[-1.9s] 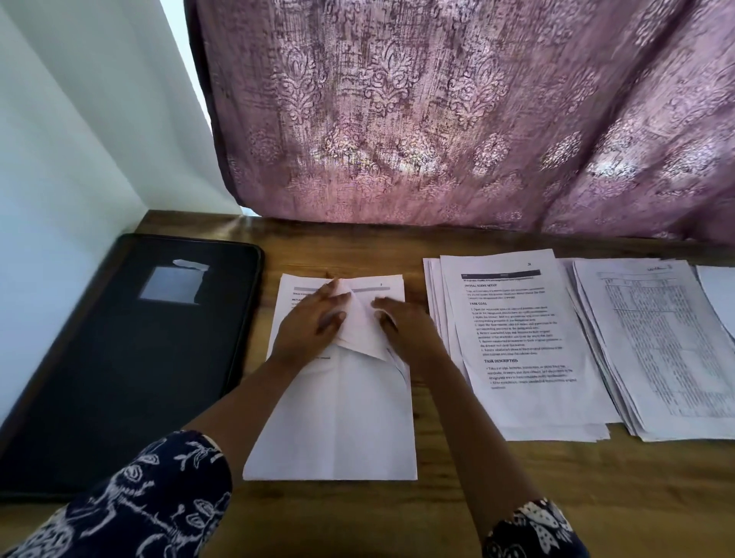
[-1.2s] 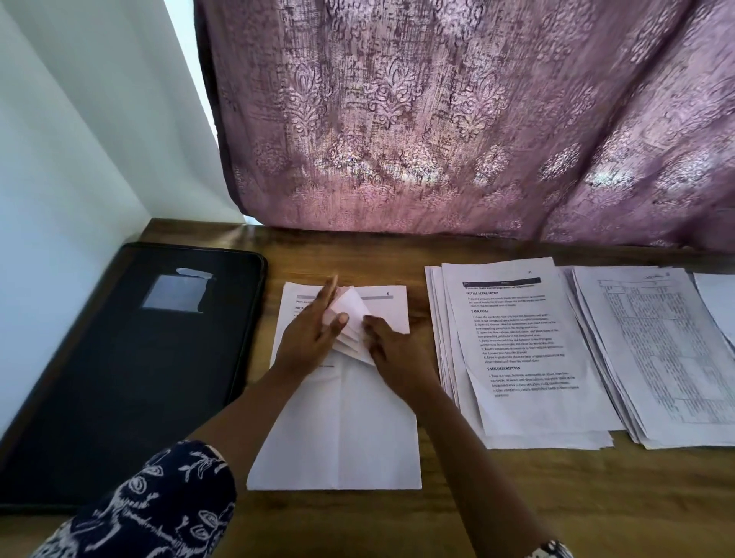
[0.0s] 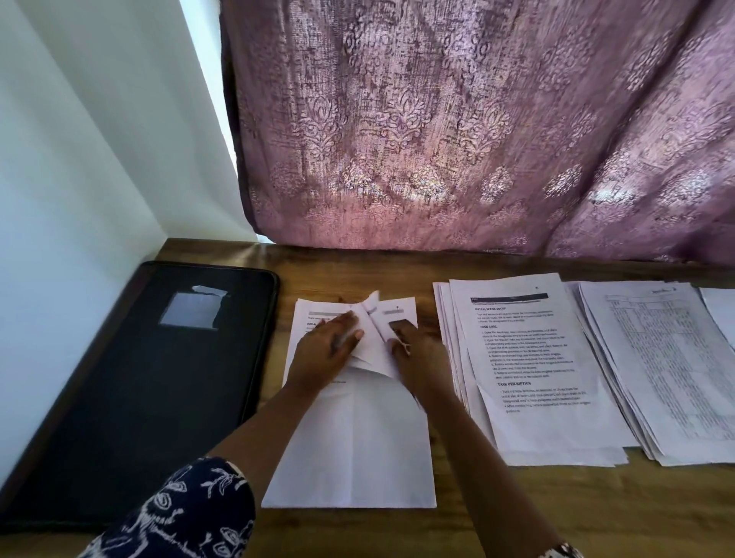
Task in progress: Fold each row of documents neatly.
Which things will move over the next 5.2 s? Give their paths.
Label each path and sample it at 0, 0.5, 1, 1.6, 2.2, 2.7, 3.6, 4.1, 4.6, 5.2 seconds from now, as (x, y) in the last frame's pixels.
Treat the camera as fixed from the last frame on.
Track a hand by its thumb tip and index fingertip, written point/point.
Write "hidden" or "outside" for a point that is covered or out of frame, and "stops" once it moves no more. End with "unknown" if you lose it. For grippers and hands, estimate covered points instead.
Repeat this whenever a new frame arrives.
stack of sparsely printed pages: (354, 405) (353, 406) (351, 405) (351, 405) (352, 392) (374, 326) (354, 361) (351, 366) (335, 362) (335, 362)
printed sheet with dense text: (533, 361) (533, 361) (533, 361) (533, 361) (533, 361) (533, 361) (533, 361) (533, 361) (538, 362) (534, 376)
left hand: (358, 331)/(353, 313) (361, 334)/(356, 306) (360, 332)/(357, 310) (354, 337)/(357, 314) (350, 321)/(334, 283) (342, 315)/(340, 297) (311, 374)/(297, 331) (349, 346)/(332, 302) (498, 352)/(463, 321) (488, 356)/(454, 329)
right hand: (392, 340)/(391, 323) (395, 335)/(399, 313) (396, 341)/(414, 315) (387, 342)/(396, 305) (387, 360)/(402, 348) (414, 313)/(417, 297) (397, 361)/(407, 333) (466, 345)/(497, 314) (531, 353)/(551, 323) (524, 341)/(539, 311)

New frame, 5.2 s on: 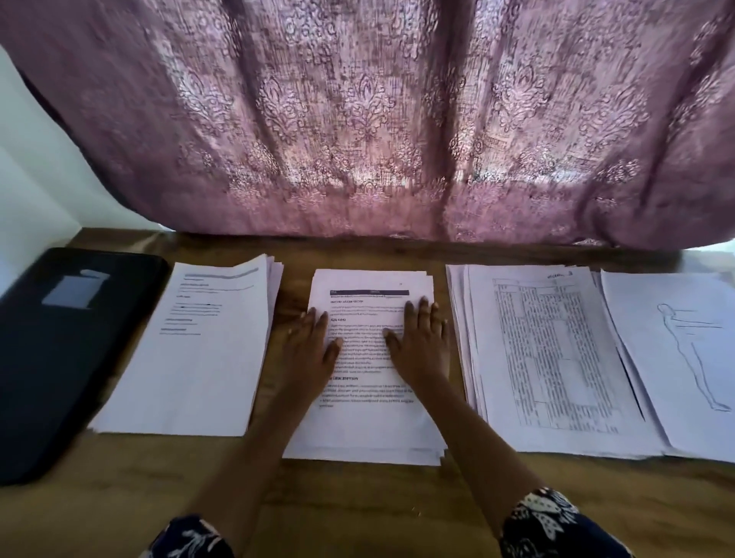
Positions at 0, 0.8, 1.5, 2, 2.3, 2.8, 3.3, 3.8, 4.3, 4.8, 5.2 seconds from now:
stack of text pages with dark headers: (367, 362) (368, 403) (419, 416) (352, 365) (352, 365) (365, 332) (363, 336) (369, 335) stops
printed sheet with dense text: (367, 359) (368, 397) (342, 396) (329, 487) (349, 441) stops
left hand: (340, 339)/(321, 314) (370, 350)/(361, 324) (308, 328)/(268, 291) (317, 400)/(286, 351) (370, 373)/(358, 325) (364, 303)/(347, 274) (365, 333)/(351, 299) (370, 310)/(363, 287) (385, 309)/(379, 276) (376, 313)/(374, 295) (377, 313)/(372, 294)
right hand: (386, 326)/(413, 297) (390, 340)/(411, 304) (390, 350)/(405, 320) (374, 419)/(409, 377) (404, 373)/(443, 342) (396, 310)/(416, 282) (397, 305)/(414, 279) (390, 307)/(410, 276) (394, 327)/(389, 301) (405, 307)/(423, 275) (406, 302)/(420, 270)

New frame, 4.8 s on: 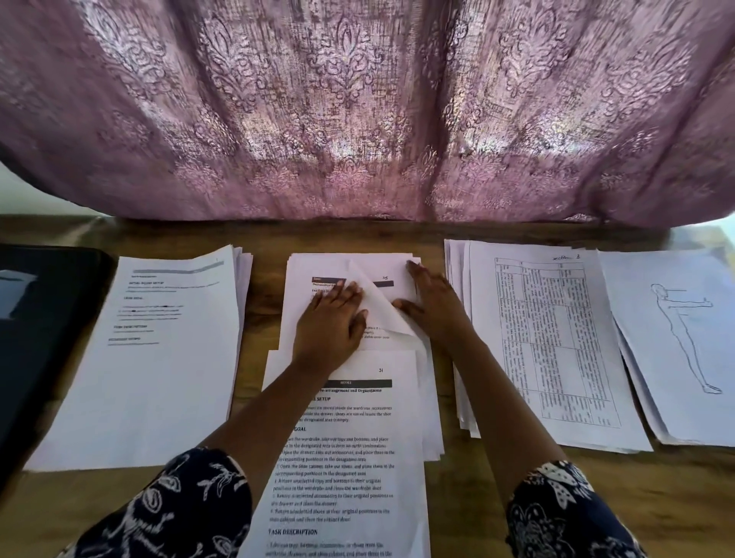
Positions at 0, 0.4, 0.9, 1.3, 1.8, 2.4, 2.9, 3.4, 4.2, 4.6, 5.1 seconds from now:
stack of text pages with dark headers: (363, 337) (365, 337) (368, 336) (366, 339) (366, 341) (367, 340) (370, 343) (369, 344) (365, 343) (371, 347) (378, 352)
left hand: (363, 309)/(358, 287) (364, 310)/(356, 286) (366, 306)/(356, 287) (364, 307)/(357, 287) (365, 299)/(348, 259) (357, 304)/(351, 279) (366, 299)/(344, 256) (364, 303)/(353, 276) (360, 303)/(352, 274) (362, 299)/(352, 269) (368, 301)/(346, 254)
right hand: (393, 299)/(412, 262) (394, 295)/(409, 257) (394, 296)/(398, 277) (393, 310)/(402, 288) (377, 318)/(376, 304) (388, 288)/(403, 258) (380, 315)/(377, 305) (387, 292)/(397, 264) (397, 290)/(402, 259) (396, 294)/(421, 279) (409, 265)/(415, 263)

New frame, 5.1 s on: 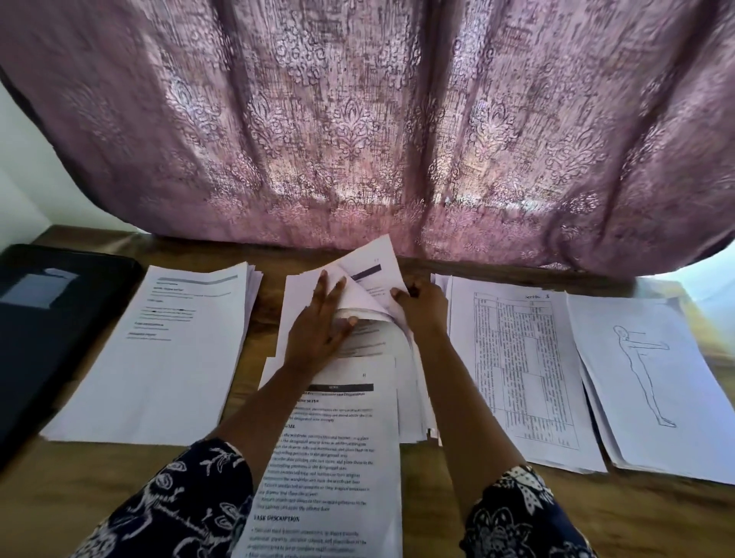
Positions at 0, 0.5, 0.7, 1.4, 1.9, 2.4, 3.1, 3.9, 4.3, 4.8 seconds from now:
stack of text pages with dark headers: (354, 339) (363, 345) (366, 349) (357, 360) (357, 360) (357, 360) (357, 360) (360, 329) (350, 348) (352, 344)
printed sheet with dense text: (325, 457) (325, 457) (325, 457) (331, 476) (331, 475) (329, 490) (325, 474) (308, 446) stops
printed sheet with dark header: (393, 316) (427, 332) (466, 317) (450, 306) (432, 337) (438, 321) (403, 497) (381, 480) stops
left hand: (356, 314)/(341, 275) (354, 285)/(363, 278) (365, 301)/(376, 265) (378, 383)/(364, 360) (367, 380)/(360, 359) (302, 351)/(302, 346) (352, 344)/(350, 332) (353, 297)/(339, 280) (348, 306)/(335, 292) (352, 307)/(346, 284)
right hand: (394, 289)/(400, 288) (448, 283)/(449, 285) (501, 262)/(499, 265) (474, 211)/(473, 202) (456, 258)/(454, 256) (479, 266)/(471, 266) (395, 374)/(390, 384) (395, 329)/(403, 311) (401, 347)/(404, 323) (390, 329)/(398, 309)

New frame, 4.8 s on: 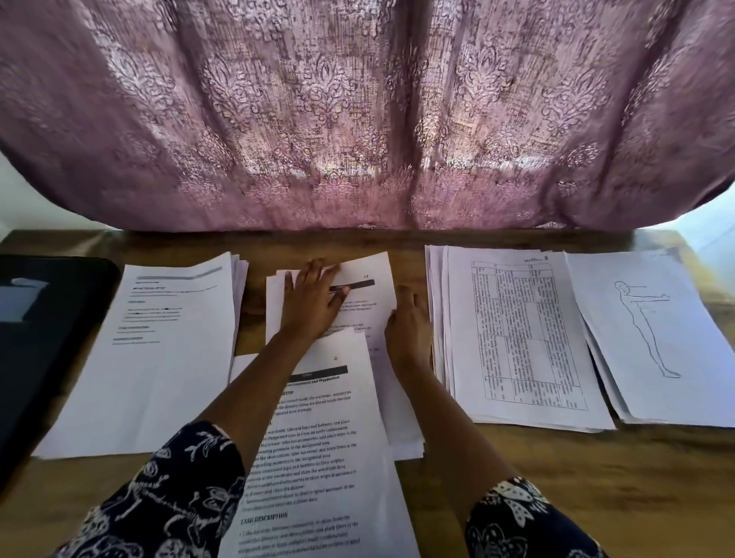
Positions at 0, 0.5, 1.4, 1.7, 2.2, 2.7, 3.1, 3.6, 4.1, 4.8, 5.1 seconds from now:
left hand: (347, 288)/(337, 264) (352, 301)/(349, 280) (351, 304)/(345, 279) (351, 297)/(341, 275) (343, 301)/(341, 280) (345, 291)/(336, 268) (339, 298)/(331, 270) (338, 293)/(333, 276) (335, 301)/(335, 279) (338, 296)/(327, 268) (337, 298)/(334, 279)
right hand: (388, 307)/(395, 285) (370, 299)/(379, 266) (366, 299)/(373, 268) (371, 294)/(384, 264) (369, 302)/(370, 273) (372, 296)/(379, 275) (373, 293)/(373, 277) (373, 304)/(377, 280) (372, 303)/(378, 274) (365, 324)/(355, 308) (371, 301)/(375, 273)

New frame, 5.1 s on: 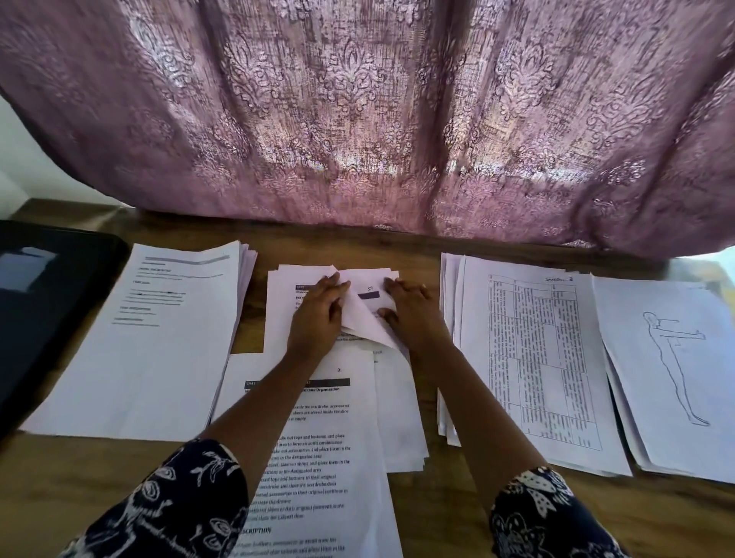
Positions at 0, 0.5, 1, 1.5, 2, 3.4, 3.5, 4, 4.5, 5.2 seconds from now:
stack of text pages with dark headers: (347, 344) (348, 343) (347, 342) (348, 342) (348, 342) (352, 323) stops
printed sheet with dense text: (301, 457) (301, 457) (301, 457) (301, 457) (301, 457) (313, 454) (310, 457) (323, 469) (327, 486) (342, 446)
printed sheet with dark header: (386, 510) (386, 510) (386, 510) (386, 510) (386, 510) (386, 510) (386, 510) (343, 493) (350, 513) (352, 479)
printed sheet with dark header: hidden hidden hidden hidden hidden (455, 272) (456, 282) (470, 309) (461, 333) (420, 403)
left hand: (344, 300)/(343, 279) (352, 291)/(334, 260) (346, 301)/(344, 280) (350, 298)/(340, 269) (344, 299)/(342, 279) (358, 360)/(336, 311) (355, 365)/(338, 320) (350, 364)/(339, 325) (352, 387)/(339, 340) (360, 311)/(348, 286)
right hand: (379, 307)/(386, 277) (366, 333)/(360, 308) (382, 303)/(388, 280) (376, 310)/(374, 300) (375, 307)/(389, 282) (507, 187)/(508, 187) (510, 190)/(514, 183) (519, 228)/(521, 219) (502, 254)/(502, 250) (421, 347)/(416, 347)

